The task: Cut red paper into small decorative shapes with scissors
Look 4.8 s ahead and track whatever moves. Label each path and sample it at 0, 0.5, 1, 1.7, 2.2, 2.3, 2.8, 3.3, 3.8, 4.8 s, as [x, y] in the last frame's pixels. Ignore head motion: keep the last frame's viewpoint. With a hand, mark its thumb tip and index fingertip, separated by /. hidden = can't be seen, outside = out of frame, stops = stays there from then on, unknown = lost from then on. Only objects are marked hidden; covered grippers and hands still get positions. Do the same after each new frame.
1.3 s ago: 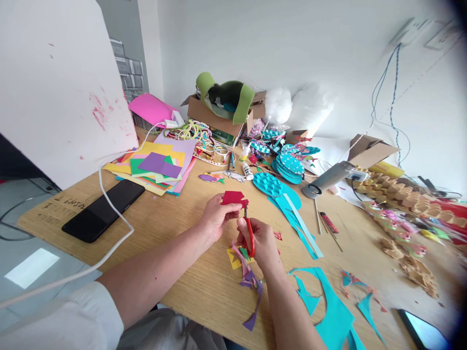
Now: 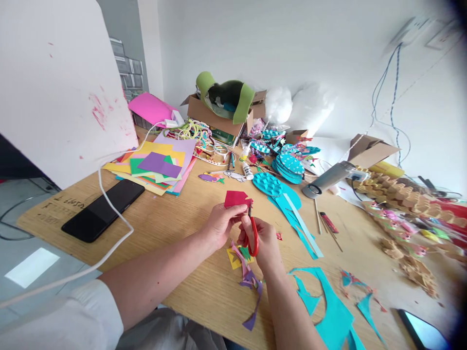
piece of red paper: [236, 199] [234, 198] [235, 196] [236, 195] [236, 194] [237, 195] [239, 195] [240, 196] [243, 196] [249, 199]

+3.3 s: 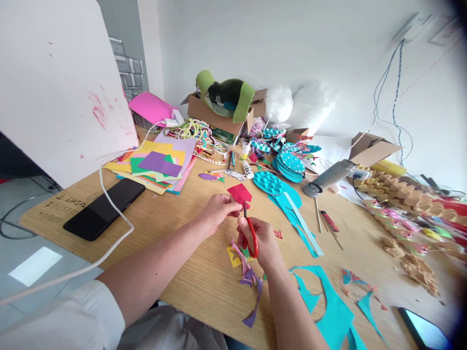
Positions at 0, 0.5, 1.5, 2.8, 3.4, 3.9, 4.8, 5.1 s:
piece of red paper: [240, 194] [243, 195] [248, 197] [255, 201] [254, 200] [254, 200] [256, 203] [256, 204]

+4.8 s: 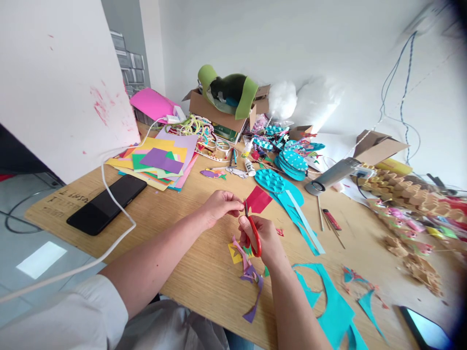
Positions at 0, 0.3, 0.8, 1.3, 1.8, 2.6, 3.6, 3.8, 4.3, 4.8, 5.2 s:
piece of red paper: [258, 200] [258, 201] [260, 205] [260, 208] [261, 209] [261, 212] [260, 215] stops

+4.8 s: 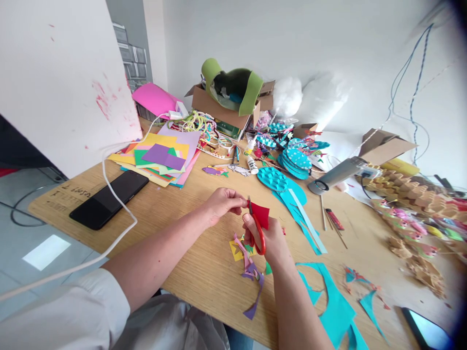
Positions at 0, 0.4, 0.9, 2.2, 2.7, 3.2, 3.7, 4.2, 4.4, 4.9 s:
red-handled scissors: [255, 223] [255, 222] [257, 223] [258, 224] [258, 225] [265, 227] [267, 229] stops
piece of red paper: [260, 214] [261, 215] [262, 217] [263, 217] [259, 216] [245, 200] [245, 215] stops
left hand: [249, 204]/[246, 205] [252, 205]/[247, 205] [251, 206]/[247, 207] [251, 207]/[247, 207] [249, 203]/[246, 204] [240, 191]/[237, 191] [248, 202]/[245, 204] [250, 206]/[246, 207] stops
right hand: [239, 215]/[248, 235] [239, 215]/[247, 234] [240, 217]/[247, 236] [241, 218]/[248, 237] [240, 222]/[248, 236] [263, 220]/[257, 243] [251, 226]/[258, 241] [257, 223]/[261, 243] stops

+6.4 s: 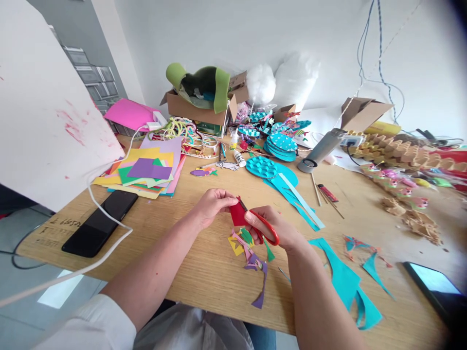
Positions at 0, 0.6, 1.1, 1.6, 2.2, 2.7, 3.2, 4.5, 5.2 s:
red-handled scissors: [257, 218] [256, 218] [255, 217] [255, 219] [254, 218] [254, 218] [254, 219] [264, 198] [254, 203]
piece of red paper: [239, 213] [236, 214] [236, 213] [236, 213] [235, 214] [233, 215] [232, 216] [249, 196] [236, 202]
right hand: [240, 215]/[253, 235] [237, 219]/[252, 233] [237, 219]/[253, 233] [236, 220]/[251, 234] [237, 220]/[252, 234] [237, 220]/[253, 236] [236, 220]/[252, 235] [249, 199]/[258, 198] [239, 208]/[245, 204]

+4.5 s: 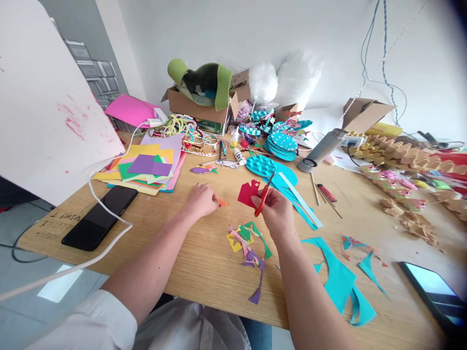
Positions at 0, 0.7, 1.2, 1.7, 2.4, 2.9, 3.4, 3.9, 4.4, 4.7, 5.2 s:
red-handled scissors: [263, 195] [253, 200] [264, 196] [256, 200] [258, 196] [253, 201] [250, 204] [238, 211] stops
piece of red paper: [248, 193] [235, 200] [240, 202] [238, 206] [243, 195] [223, 180] [223, 184] [218, 185] stops
right hand: [248, 196]/[257, 196] [238, 205]/[244, 202] [249, 193]/[254, 195] [241, 203]/[248, 200] [241, 200]/[251, 199] [239, 197]/[243, 203] [239, 195]/[240, 207] [226, 204]/[233, 215] stops

